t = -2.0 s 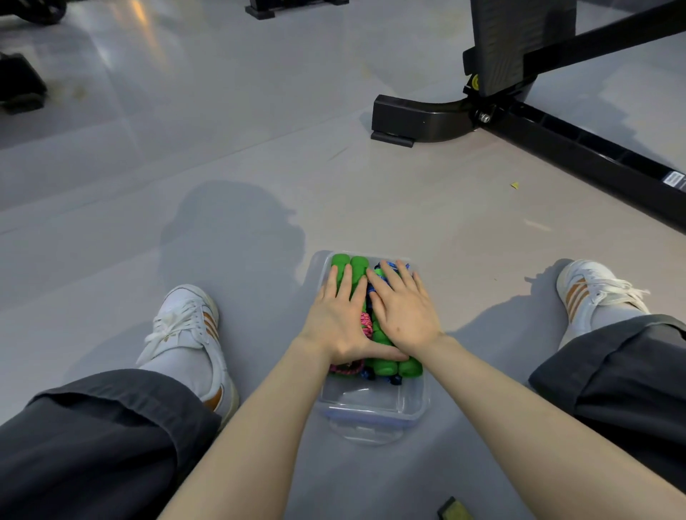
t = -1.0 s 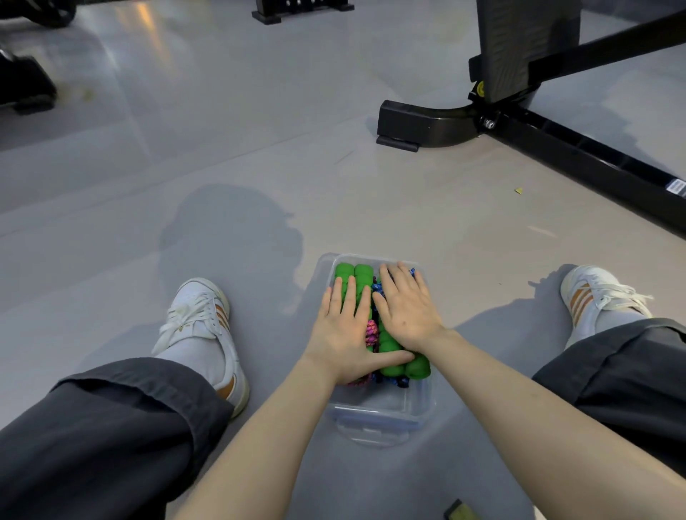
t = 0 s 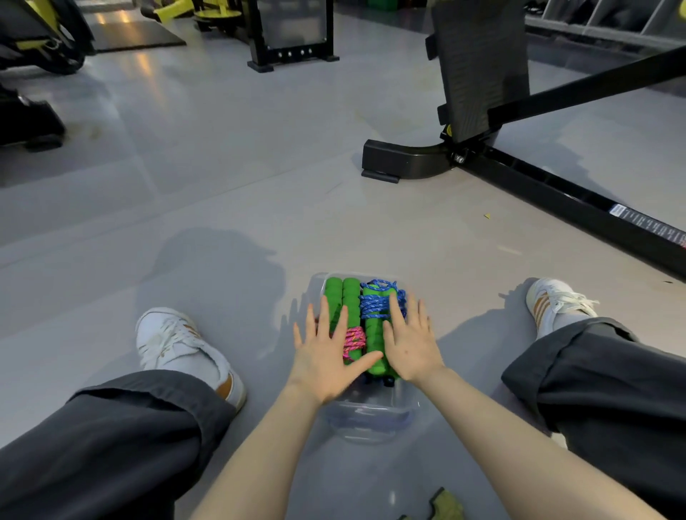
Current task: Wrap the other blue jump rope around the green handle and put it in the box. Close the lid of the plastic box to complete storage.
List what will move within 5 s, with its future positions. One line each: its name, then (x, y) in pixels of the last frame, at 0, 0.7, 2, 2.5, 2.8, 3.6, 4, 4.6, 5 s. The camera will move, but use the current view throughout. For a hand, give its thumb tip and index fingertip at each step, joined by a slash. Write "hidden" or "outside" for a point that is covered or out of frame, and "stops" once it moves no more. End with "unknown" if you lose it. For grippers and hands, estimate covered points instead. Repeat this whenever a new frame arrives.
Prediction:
clear plastic box: (368, 348) (360, 346) (252, 339) (252, 339) (252, 339) (252, 339) (252, 339) (272, 335) (327, 324)
clear lid with blue rim: (368, 358) (368, 358) (384, 355) (393, 338) (397, 340) (389, 291) (245, 317) (271, 324) (326, 315)
left hand: (379, 350)/(343, 301) (371, 348)/(339, 305) (423, 413)/(382, 397) (403, 389)/(380, 352) (385, 360)/(380, 331) (373, 297)/(366, 286) (299, 360)/(295, 349) (282, 347)/(261, 335) (297, 313)/(248, 301)
right hand: (387, 320)/(397, 290) (387, 322)/(392, 294) (402, 360)/(399, 334) (429, 316)/(427, 313) (439, 317)/(446, 304) (436, 253)/(439, 230) (265, 260)/(248, 234) (287, 275)/(294, 256) (357, 291)/(394, 271)

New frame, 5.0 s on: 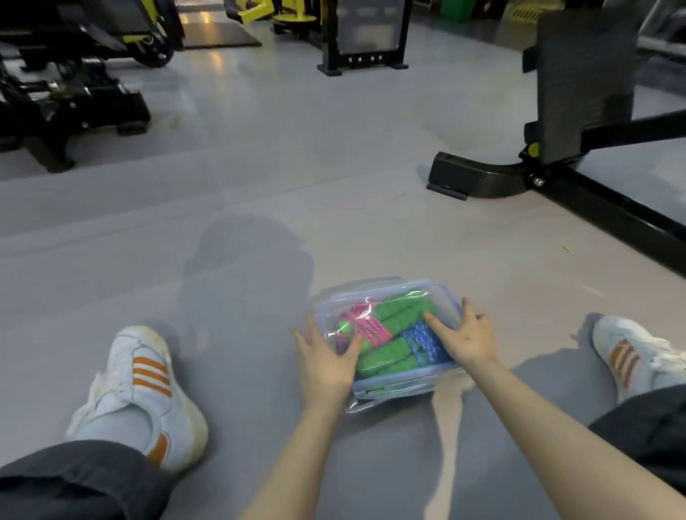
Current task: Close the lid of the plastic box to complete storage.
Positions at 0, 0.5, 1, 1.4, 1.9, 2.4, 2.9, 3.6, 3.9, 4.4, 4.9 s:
clear plastic box: (388, 345) (430, 354) (427, 362) (421, 354) (423, 352) (426, 350) (424, 350) (426, 354) (421, 352) (424, 338) (386, 339)
clear lid with blue rim: (388, 335) (431, 344) (429, 351) (421, 344) (423, 343) (426, 342) (424, 342) (427, 346) (423, 345) (426, 333) (386, 332)
left hand: (361, 329)/(311, 308) (395, 336)/(350, 301) (392, 343)/(355, 327) (393, 348)/(388, 330) (427, 364)/(409, 336) (436, 353)/(408, 331) (446, 343)/(411, 299) (451, 372)/(418, 331) (431, 401)/(411, 344) (412, 379)/(409, 333) (384, 364)/(376, 350)
right hand: (425, 314)/(464, 297) (464, 333)/(510, 312) (467, 337)/(505, 315) (467, 331)/(488, 313) (449, 343)/(454, 302) (467, 312)/(471, 287) (448, 312)/(458, 287) (448, 373)/(446, 347) (454, 394)/(443, 340) (444, 371)/(444, 340) (405, 382)/(394, 329)

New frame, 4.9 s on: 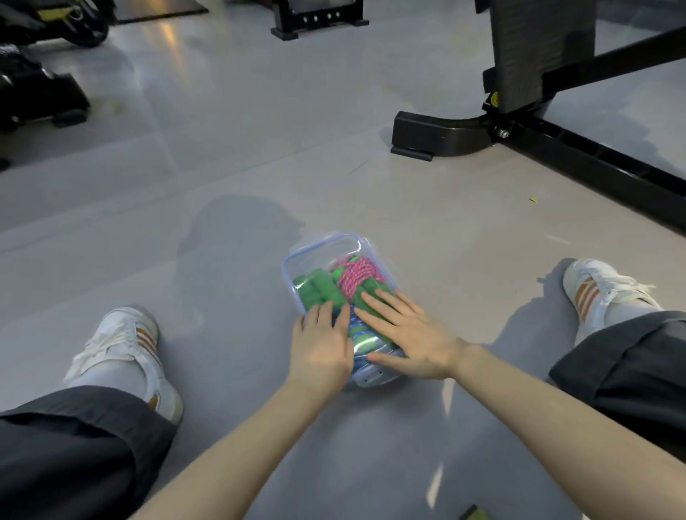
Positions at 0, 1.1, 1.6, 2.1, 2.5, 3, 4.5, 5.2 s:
clear plastic box: (347, 311) (379, 296) (369, 295) (352, 297) (362, 312) (364, 308) (348, 309) (364, 315)
clear lid with blue rim: (346, 305) (379, 291) (369, 289) (352, 290) (362, 304) (364, 302) (347, 304) (364, 309)
left hand: (345, 337)/(340, 323) (373, 355)/(359, 313) (336, 346)/(346, 294) (383, 303)/(357, 281) (362, 349)/(357, 305) (359, 357)/(353, 310) (364, 378)/(348, 320) (383, 353)/(363, 326)
right hand: (366, 352)/(353, 301) (386, 356)/(391, 319) (376, 308)/(376, 277) (392, 291)/(382, 268) (389, 341)/(390, 314) (385, 339)/(382, 297) (374, 364)/(360, 316) (393, 354)/(385, 310)

